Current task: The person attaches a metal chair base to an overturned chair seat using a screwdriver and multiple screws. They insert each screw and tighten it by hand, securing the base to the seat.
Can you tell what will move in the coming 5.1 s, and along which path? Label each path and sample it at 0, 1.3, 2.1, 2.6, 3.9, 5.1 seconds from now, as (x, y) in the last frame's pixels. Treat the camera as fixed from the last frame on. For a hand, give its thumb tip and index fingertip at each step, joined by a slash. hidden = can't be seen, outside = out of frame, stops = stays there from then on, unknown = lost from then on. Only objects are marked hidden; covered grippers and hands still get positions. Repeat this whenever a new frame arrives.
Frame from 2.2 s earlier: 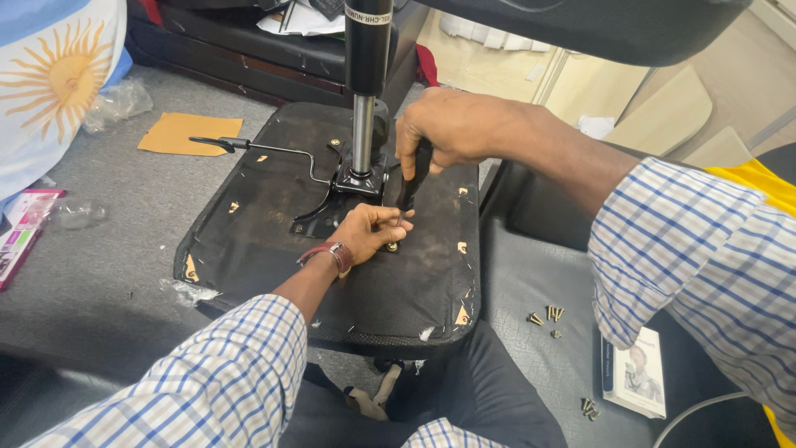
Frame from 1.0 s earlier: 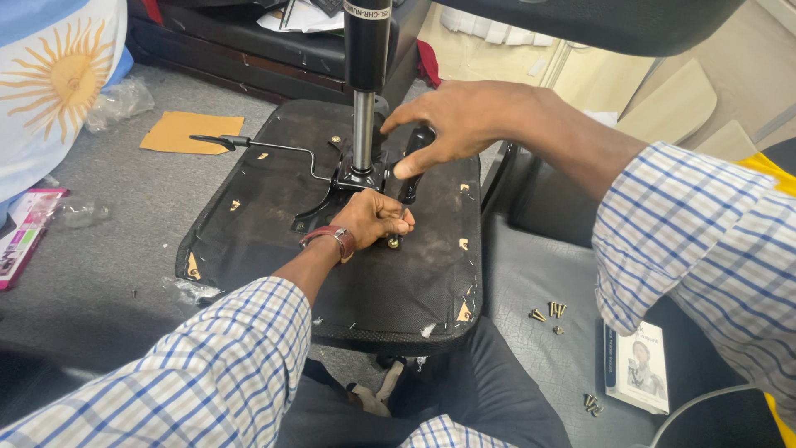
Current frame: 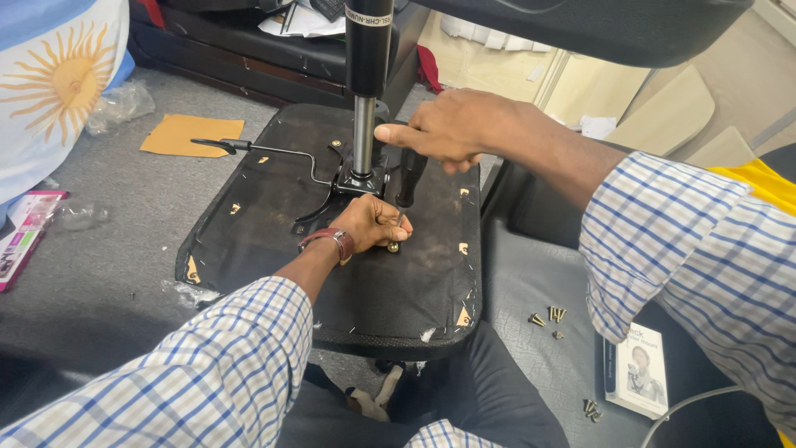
left hand: (407, 235)/(382, 236) (404, 243)/(387, 232) (411, 243)/(397, 232) (406, 234)/(394, 236) (409, 245)/(394, 241) (407, 237)/(407, 230)
right hand: (392, 133)/(436, 160) (416, 171)/(400, 143) (392, 168)/(424, 154) (415, 190)/(395, 153) (402, 185)/(400, 154) (386, 155)/(417, 135)

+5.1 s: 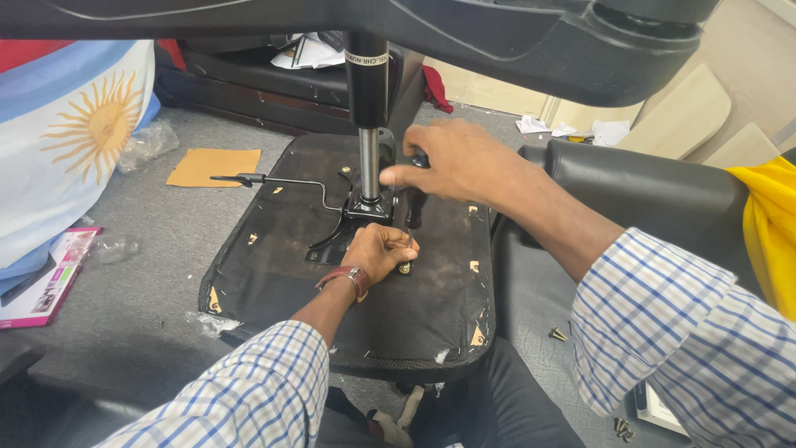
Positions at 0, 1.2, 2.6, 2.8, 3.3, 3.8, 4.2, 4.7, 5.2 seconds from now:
black-handled screwdriver: (414, 212) (419, 209) (399, 202) (384, 200) (390, 200) (386, 198) (398, 194) (406, 205) (399, 205)
left hand: (415, 254)/(415, 247) (412, 252)/(415, 245) (404, 247)/(405, 251) (400, 244)/(403, 250) (399, 246)/(404, 247) (399, 245)/(404, 246) (407, 245)/(411, 244) stops
right hand: (387, 178)/(418, 156) (399, 183)/(431, 163) (421, 194)/(408, 139) (424, 217)/(422, 214) (405, 258)/(415, 257) (407, 262)/(408, 245) (407, 264)/(414, 233) (408, 264)/(415, 233) (412, 263)/(421, 235)

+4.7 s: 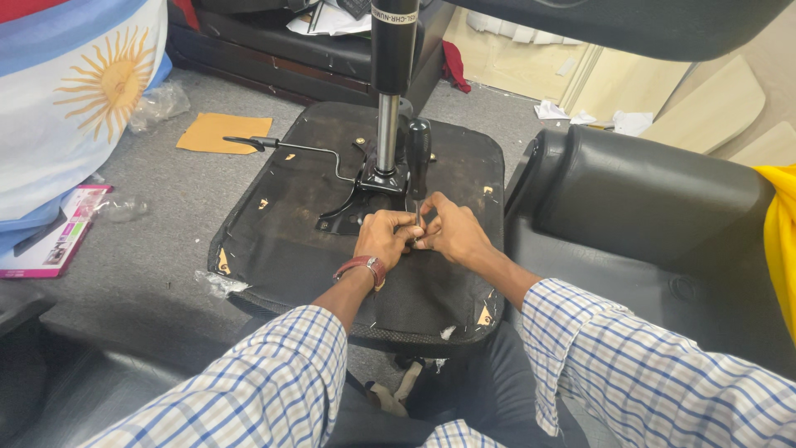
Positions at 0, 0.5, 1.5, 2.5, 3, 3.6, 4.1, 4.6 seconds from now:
black-handled screwdriver: (418, 183) (411, 183) (428, 180) (434, 181) (440, 181) (437, 182) (434, 175) (431, 177)
left hand: (420, 226)/(425, 224) (418, 225)/(425, 222) (416, 240)/(422, 220) (421, 248)/(413, 234) (416, 244)/(412, 232) (425, 244)/(406, 237) (420, 241)/(421, 222) (426, 245)/(413, 230)
right hand: (417, 243)/(425, 213) (420, 242)/(432, 215) (418, 205)/(419, 189) (417, 191)/(431, 156) (431, 165)/(437, 157) (424, 175)/(437, 149) (427, 165)/(452, 110) (422, 159)/(441, 113)

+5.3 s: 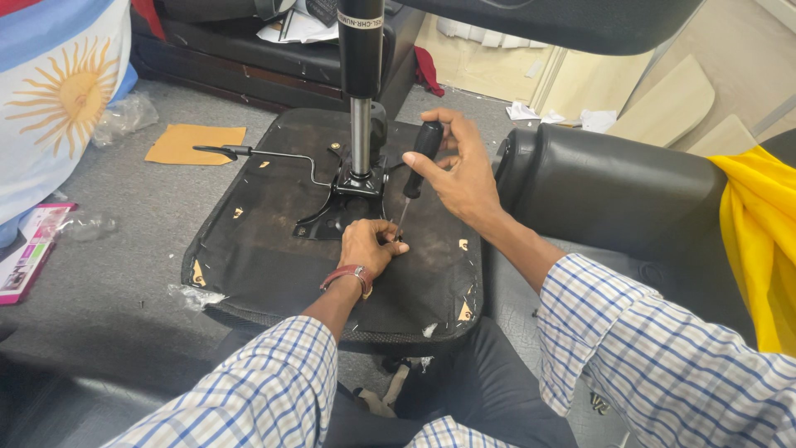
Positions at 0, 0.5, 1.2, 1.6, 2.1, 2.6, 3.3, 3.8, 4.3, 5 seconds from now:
black-handled screwdriver: (415, 180) (418, 182) (417, 181) (415, 182) (421, 182) (420, 180) (417, 179) (419, 178) (422, 175) (435, 170)
left hand: (404, 250)/(397, 236) (407, 249)/(403, 229) (406, 248)/(401, 224) (410, 253)/(387, 242) (400, 248)/(400, 232) (404, 252)/(395, 238) (405, 248)/(392, 245) (402, 247)/(396, 234) (402, 245)/(398, 235) (403, 240)/(406, 222)
right hand: (409, 160)/(425, 118) (414, 157)/(431, 112) (417, 161)/(426, 112) (412, 164)/(429, 115) (408, 161)/(433, 121) (414, 160)/(433, 117) (424, 154)/(434, 109) (429, 149)/(438, 104) (432, 145)/(444, 98) (450, 136)/(466, 92)

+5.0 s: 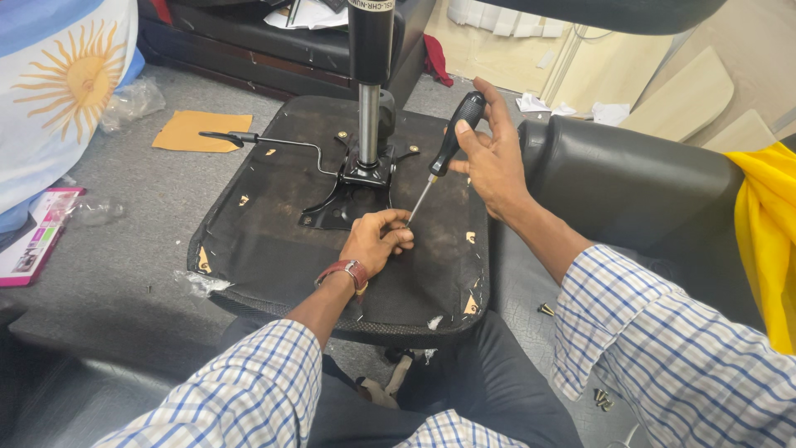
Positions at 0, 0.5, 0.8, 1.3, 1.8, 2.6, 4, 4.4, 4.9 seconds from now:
black-handled screwdriver: (443, 161) (446, 165) (452, 166) (474, 172) (539, 176) (634, 231) (600, 269) (600, 270) (613, 261)
brass screw: (407, 227) (408, 237) (415, 236) (429, 237) (479, 233) (560, 267) (539, 291) (540, 298) (554, 310)
left hand: (408, 231)/(411, 214) (412, 246)/(419, 215) (420, 248)/(426, 210) (435, 248)/(438, 222) (485, 245)/(491, 213) (558, 277)/(568, 254) (539, 298)/(537, 288) (540, 304)/(539, 288) (553, 298)/(551, 281)
right hand: (459, 126)/(476, 81) (460, 131)/(477, 90) (465, 128)/(484, 88) (480, 146)/(509, 102) (551, 150)/(582, 115) (654, 211)/(687, 193) (608, 259)/(633, 251) (607, 261)/(634, 252) (620, 250)/(649, 241)

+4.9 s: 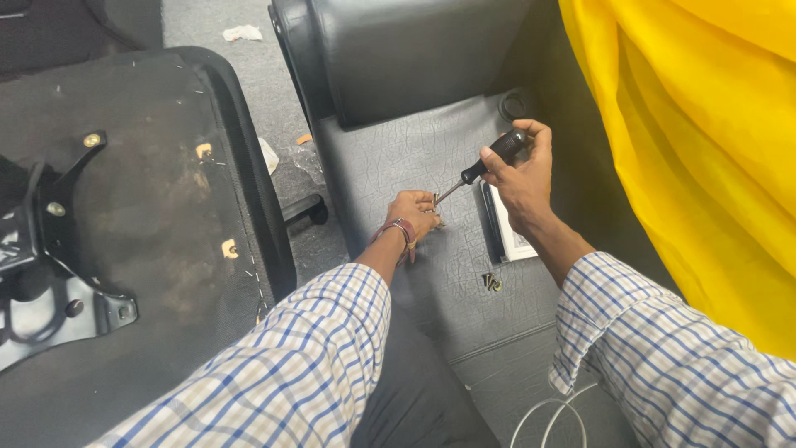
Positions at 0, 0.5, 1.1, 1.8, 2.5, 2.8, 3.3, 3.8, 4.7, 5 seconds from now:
black-handled screwdriver: (479, 169) (475, 163) (428, 133) (233, 133) (127, 185) (125, 196) (132, 196) (136, 194) (114, 211) (110, 215)
black chair seat with metal base: (31, 305) (31, 305) (31, 305) (31, 305) (31, 305) (31, 305) (31, 305) (78, 298) (57, 294) (41, 301)
left hand: (437, 222)/(433, 199) (438, 220)/(429, 190) (409, 203)/(396, 167) (295, 199)/(273, 158) (227, 241)/(193, 197) (240, 259)/(199, 214) (286, 287)/(195, 209) (289, 279)/(212, 215) (231, 353)/(213, 262) (209, 355)/(185, 279)
right hand: (482, 153)/(514, 125) (479, 145)/(513, 114) (423, 105)/(472, 55) (197, 94)/(249, 4) (77, 161)/(119, 65) (75, 177)/(109, 83) (82, 176)/(115, 104) (88, 173)/(121, 101) (59, 185)/(90, 103) (56, 187)/(88, 104)

